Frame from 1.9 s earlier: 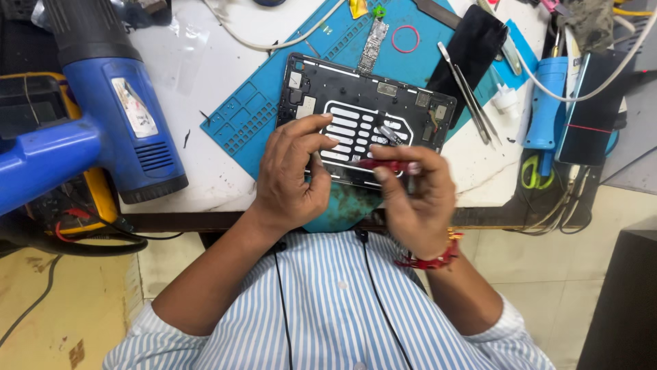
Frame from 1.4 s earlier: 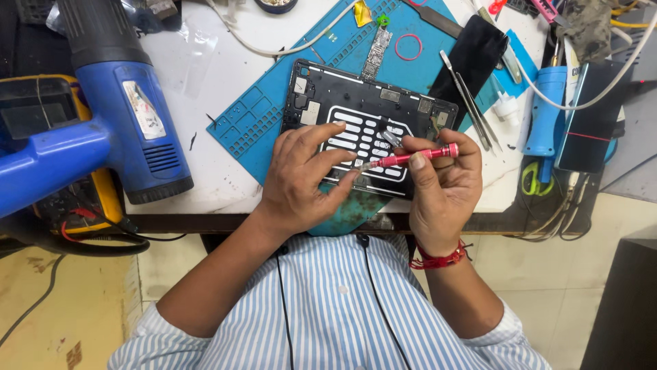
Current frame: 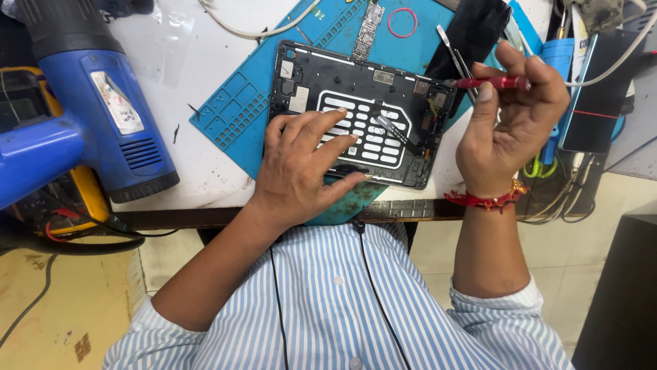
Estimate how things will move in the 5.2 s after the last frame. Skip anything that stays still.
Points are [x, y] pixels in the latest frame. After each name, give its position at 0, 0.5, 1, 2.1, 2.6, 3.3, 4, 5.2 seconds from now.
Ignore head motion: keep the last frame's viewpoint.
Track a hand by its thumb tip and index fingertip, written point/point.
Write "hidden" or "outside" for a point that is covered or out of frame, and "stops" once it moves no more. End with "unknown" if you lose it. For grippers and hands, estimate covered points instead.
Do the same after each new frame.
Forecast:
red precision screwdriver: [489, 83] [482, 75] [455, 78] [438, 95] [406, 142] [398, 133] [403, 141] [451, 189]
left hand: [362, 179]/[348, 140] [360, 180]/[350, 141] [360, 179]/[350, 140] [361, 169]/[328, 105] [353, 166]/[327, 107] [351, 164]/[341, 132] [345, 159]/[340, 149] [363, 186]/[354, 153]
right hand: [486, 85]/[528, 70] [460, 71]/[493, 69] [461, 76]/[496, 68] [441, 109]/[438, 83] [399, 147]/[408, 138] [398, 134]/[416, 116] [409, 140]/[428, 115] [447, 194]/[480, 185]

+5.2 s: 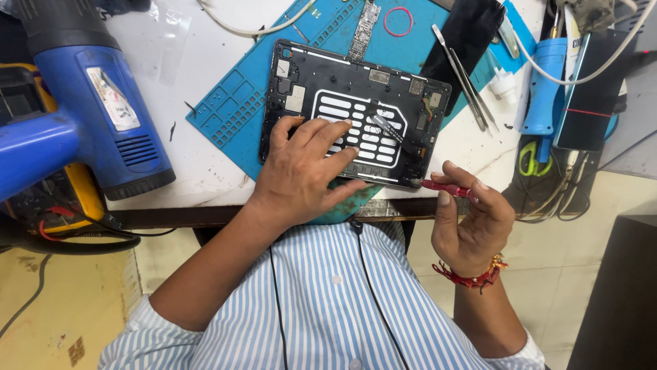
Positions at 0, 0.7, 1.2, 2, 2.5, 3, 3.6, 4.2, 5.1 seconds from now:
red precision screwdriver: [448, 189] [413, 188] [404, 187] [406, 187] [443, 175] [369, 132] [380, 145] [384, 149] [362, 170]
opened black tablet chassis: [355, 115] [355, 115] [355, 115] [359, 115] [350, 113] [346, 114] [342, 109] stops
left hand: [360, 186]/[350, 153] [360, 185]/[349, 152] [361, 185]/[351, 150] [363, 184]/[353, 150] [371, 176]/[345, 110] [346, 172]/[296, 110] [327, 153]/[319, 131] [331, 155]/[325, 146] [325, 154]/[325, 146]
right hand: [444, 194]/[476, 185] [411, 192]/[432, 181] [411, 199]/[438, 200] [405, 201]/[421, 195] [429, 180]/[439, 167] [363, 139]/[385, 112] [379, 149]/[403, 121] [388, 152]/[413, 121] [351, 170]/[369, 146]

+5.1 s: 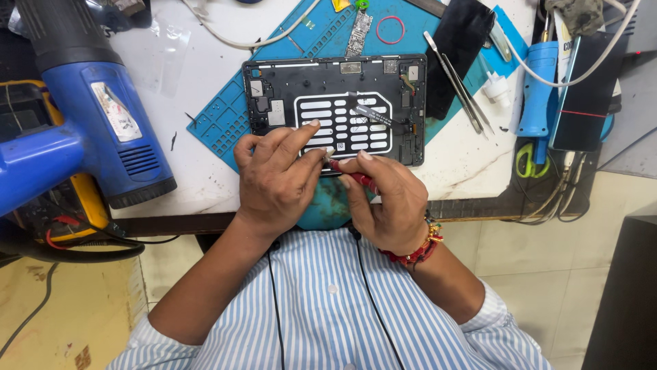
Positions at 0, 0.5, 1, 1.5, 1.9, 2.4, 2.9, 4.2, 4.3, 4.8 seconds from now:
red precision screwdriver: [354, 175] [465, 137] [449, 141] [454, 138] [450, 132] [453, 131] [403, 110] [382, 149] [382, 149] [375, 160]
left hand: [321, 160]/[320, 152] [339, 175]/[322, 135] [340, 175]/[325, 139] [338, 175]/[323, 139] [339, 174]/[324, 135] [340, 176]/[310, 118] [342, 179]/[308, 115] [327, 164]/[324, 155] stops
right hand: [345, 175]/[359, 151] [462, 141]/[502, 129] [441, 136]/[467, 128] [441, 137]/[474, 143] [448, 135]/[472, 126] [441, 132]/[469, 135] [398, 117]/[410, 91] [391, 150]/[409, 119] [388, 151]/[405, 122] [374, 158]/[399, 130]

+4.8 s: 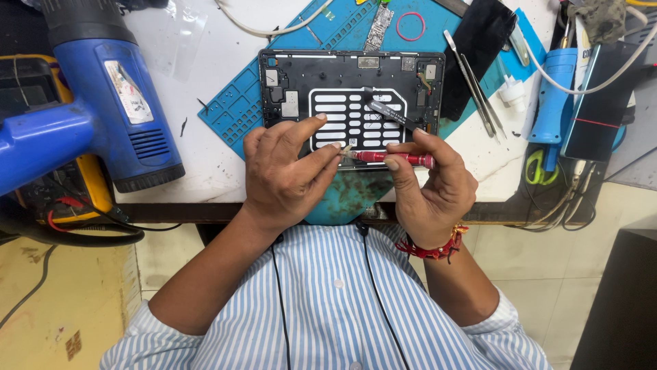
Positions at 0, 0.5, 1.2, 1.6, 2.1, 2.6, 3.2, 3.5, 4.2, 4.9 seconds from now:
red precision screwdriver: [390, 158] [382, 161] [378, 165] [427, 147] [470, 155] [471, 160] [461, 150] [484, 163] [471, 169] [456, 165]
left hand: [339, 160]/[334, 151] [338, 160]/[335, 149] [337, 161]/[334, 150] [355, 178]/[334, 127] [354, 175]/[338, 137] stops
right hand: [389, 157]/[417, 129] [383, 163]/[411, 137] [372, 168]/[393, 141] [427, 158]/[467, 138] [473, 160]/[503, 152] [447, 151]/[475, 147] [456, 154]/[471, 135] [481, 159]/[503, 142] [454, 166]/[472, 159] [465, 175]/[492, 177]

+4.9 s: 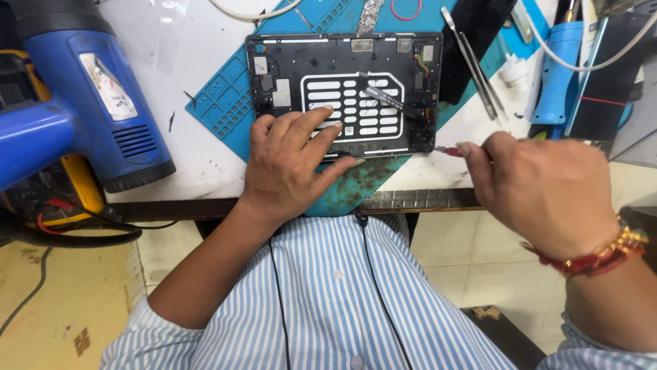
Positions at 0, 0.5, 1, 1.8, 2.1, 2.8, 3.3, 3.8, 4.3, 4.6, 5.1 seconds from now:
red precision screwdriver: [455, 152] [456, 155] [435, 121] [378, 116] [386, 124] [379, 140] [374, 149] [371, 155] [383, 144] [490, 107] [461, 107]
left hand: [349, 164]/[334, 127] [350, 165]/[332, 129] [349, 167]/[271, 99] [328, 144]/[310, 112] [328, 146]/[323, 134] [327, 151]/[324, 141] [328, 151]/[323, 141] [329, 151]/[325, 139] [339, 157]/[325, 119] [347, 162]/[328, 123] [346, 163]/[326, 125]
right hand: [465, 162]/[493, 163] [457, 161]/[480, 164] [420, 127]/[431, 111] [377, 120]/[401, 99] [392, 125]/[413, 101] [378, 146]/[402, 120] [369, 155]/[394, 130] [362, 156]/[382, 133] [382, 148]/[411, 116] [489, 111]/[533, 94] [461, 112]/[498, 93]

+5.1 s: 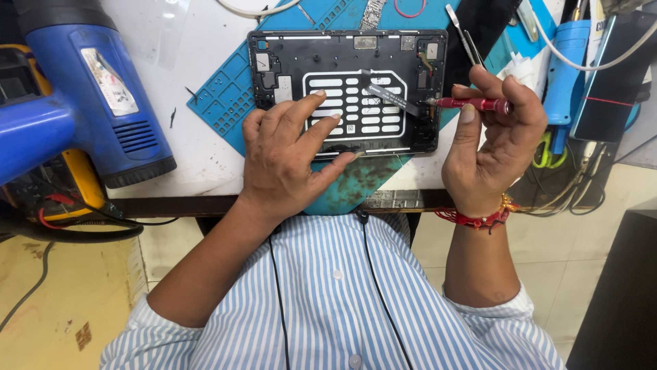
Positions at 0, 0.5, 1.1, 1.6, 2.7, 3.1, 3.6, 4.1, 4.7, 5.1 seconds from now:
red precision screwdriver: [468, 104] [453, 102] [440, 100] [463, 80] [385, 112] [382, 126] [371, 145] [487, 116] [457, 133] [442, 129]
left hand: [349, 159]/[330, 120] [349, 159]/[331, 120] [350, 160]/[332, 119] [349, 155]/[298, 88] [331, 141]/[324, 129] [330, 141]/[325, 132] [331, 143]/[326, 134] [350, 157]/[331, 118] stops
right hand: [468, 109]/[506, 90] [447, 104]/[479, 102] [449, 100]/[480, 103] [435, 89]/[461, 79] [382, 118]/[399, 99] [374, 133]/[394, 114] [359, 149]/[376, 131] [477, 119]/[532, 104] [438, 124]/[470, 112] [446, 128]/[481, 128]

